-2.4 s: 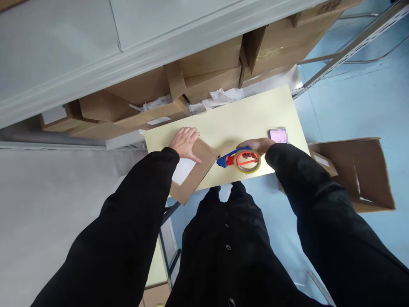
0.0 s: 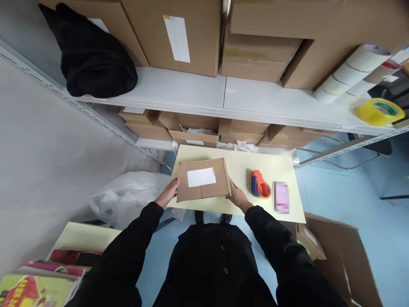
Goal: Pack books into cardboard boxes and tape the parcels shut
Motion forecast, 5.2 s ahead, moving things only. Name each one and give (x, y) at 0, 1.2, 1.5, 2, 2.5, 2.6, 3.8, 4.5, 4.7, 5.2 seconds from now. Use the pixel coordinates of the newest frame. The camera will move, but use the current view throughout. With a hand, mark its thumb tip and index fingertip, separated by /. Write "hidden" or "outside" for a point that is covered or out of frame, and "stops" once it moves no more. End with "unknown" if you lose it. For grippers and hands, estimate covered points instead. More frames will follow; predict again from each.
small flat cardboard parcel with white label: (203, 179) (217, 180) (217, 181) (218, 180) (218, 180) (218, 180) (218, 180) (221, 179) (226, 181) (232, 186)
orange and blue tape dispenser: (259, 184) (259, 184) (259, 184) (259, 182) (268, 171) (279, 163) (292, 96) stops
left hand: (182, 181)/(181, 177) (201, 178)/(200, 176) (197, 201)/(198, 190) (195, 198)/(195, 185) (202, 187)/(199, 171) (202, 187)/(198, 170) (198, 204)/(190, 186) (198, 194)/(197, 190) (203, 189)/(203, 184) (215, 180)/(211, 177)
right hand: (228, 197)/(227, 177) (239, 187)/(238, 180) (240, 209)/(236, 189) (247, 195)/(249, 187) (271, 187)/(271, 175) (278, 179)/(280, 167) (263, 184)/(270, 163) (242, 202)/(241, 190) (254, 194)/(252, 188) (257, 196)/(258, 186)

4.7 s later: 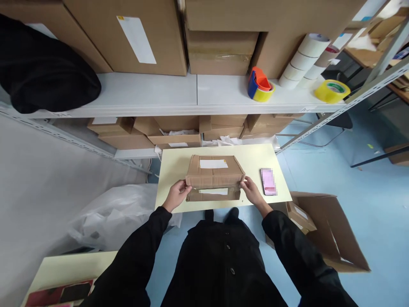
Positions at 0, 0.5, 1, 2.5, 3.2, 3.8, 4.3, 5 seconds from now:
small flat cardboard parcel with white label: (214, 177) (221, 179) (219, 176) (319, 231) (310, 235) (295, 225) (295, 225) hidden
left hand: (191, 187)/(191, 183) (201, 176)/(198, 175) (201, 181)/(199, 174) (322, 224)/(322, 208) (327, 219)/(325, 217) (327, 224)/(326, 218) (297, 212)/(292, 204) (197, 219)/(194, 208)
right hand: (241, 183)/(239, 177) (244, 184)/(244, 175) (241, 184)/(245, 175) (399, 296)/(391, 280) (343, 264)/(342, 260) (337, 256)/(339, 253) (327, 229)/(321, 225) (234, 193)/(230, 187)

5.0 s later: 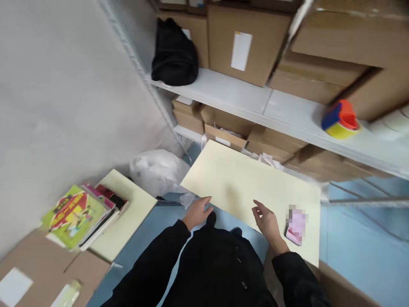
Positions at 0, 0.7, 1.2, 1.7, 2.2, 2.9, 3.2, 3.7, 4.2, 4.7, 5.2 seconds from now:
lime green illustrated book: (72, 216) (72, 216) (72, 216) (71, 219) (70, 223) (83, 222) (114, 213) (172, 195) (225, 190) (242, 187) (236, 184)
left hand: (211, 209)/(212, 199) (157, 248)/(151, 242) (75, 266)/(63, 270) (72, 247)/(75, 250) (64, 250)/(63, 253) (63, 261)/(72, 253) (89, 247)/(101, 238) (146, 214)/(156, 205) (201, 198)/(203, 195) (219, 187)/(219, 187) (212, 179)/(213, 178)
right hand: (254, 210)/(251, 202) (189, 203)/(181, 200) (130, 216)/(119, 210) (101, 226)/(95, 218) (101, 230)/(98, 219) (93, 200)/(101, 204) (123, 182)/(133, 182) (188, 186)/(197, 177) (249, 180)/(248, 179) (272, 178)/(266, 174) (266, 174)/(264, 172)

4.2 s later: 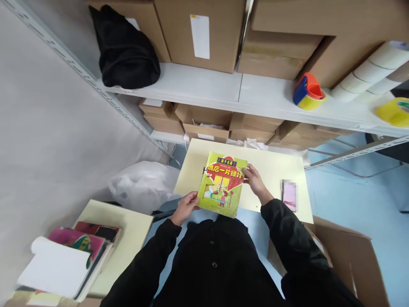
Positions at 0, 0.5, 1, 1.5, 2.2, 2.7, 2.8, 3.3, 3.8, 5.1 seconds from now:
lime green illustrated book: (222, 184) (238, 175) (232, 176) (219, 161) (227, 164) (236, 163) (236, 163) (232, 167) (232, 164) (238, 170)
left hand: (201, 198)/(202, 195) (216, 182)/(216, 182) (207, 177)/(208, 175) (194, 177)/(200, 171) (200, 170)/(201, 170) (208, 174)/(208, 171) (209, 175)/(209, 172) (204, 172)/(203, 170) (208, 176)/(213, 180) (218, 181)/(215, 181)
right hand: (243, 168)/(242, 166) (263, 160)/(257, 157) (259, 158)/(256, 157) (247, 148)/(246, 149) (256, 164)/(251, 154) (264, 152)/(260, 150) (262, 153)/(259, 151) (263, 156)/(258, 150) (259, 148)/(257, 149) (264, 154)/(257, 153)

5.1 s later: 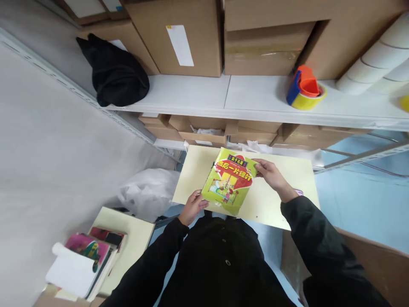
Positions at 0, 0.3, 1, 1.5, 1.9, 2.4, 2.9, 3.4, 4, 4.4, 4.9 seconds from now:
lime green illustrated book: (229, 182) (221, 184) (199, 165) (197, 160) stops
left hand: (206, 195)/(206, 193) (200, 198)/(201, 198) (183, 176)/(182, 177) (183, 172)/(183, 173) (183, 172)/(182, 175) (185, 172)/(186, 173) (186, 178)/(186, 176) (190, 199)/(190, 195) (191, 226)/(190, 217) (203, 207)/(202, 198) (214, 195)/(214, 187)
right hand: (255, 165)/(250, 162) (240, 164)/(238, 164) (209, 149)/(212, 150) unknown

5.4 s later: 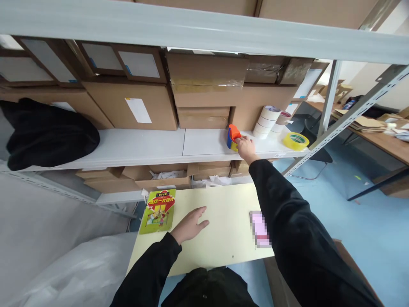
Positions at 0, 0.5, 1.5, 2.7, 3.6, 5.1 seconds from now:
orange and blue tape dispenser: (235, 138) (235, 180) (238, 222) stops
left hand: (208, 223)/(207, 210) (238, 209)/(231, 189) (243, 237)/(235, 227) (229, 250)/(223, 245) (208, 266)/(206, 254) outside
right hand: (239, 146)/(235, 144) (244, 201)/(240, 196) (241, 239)/(240, 243) (257, 241)/(257, 234) (230, 240)/(225, 236) outside

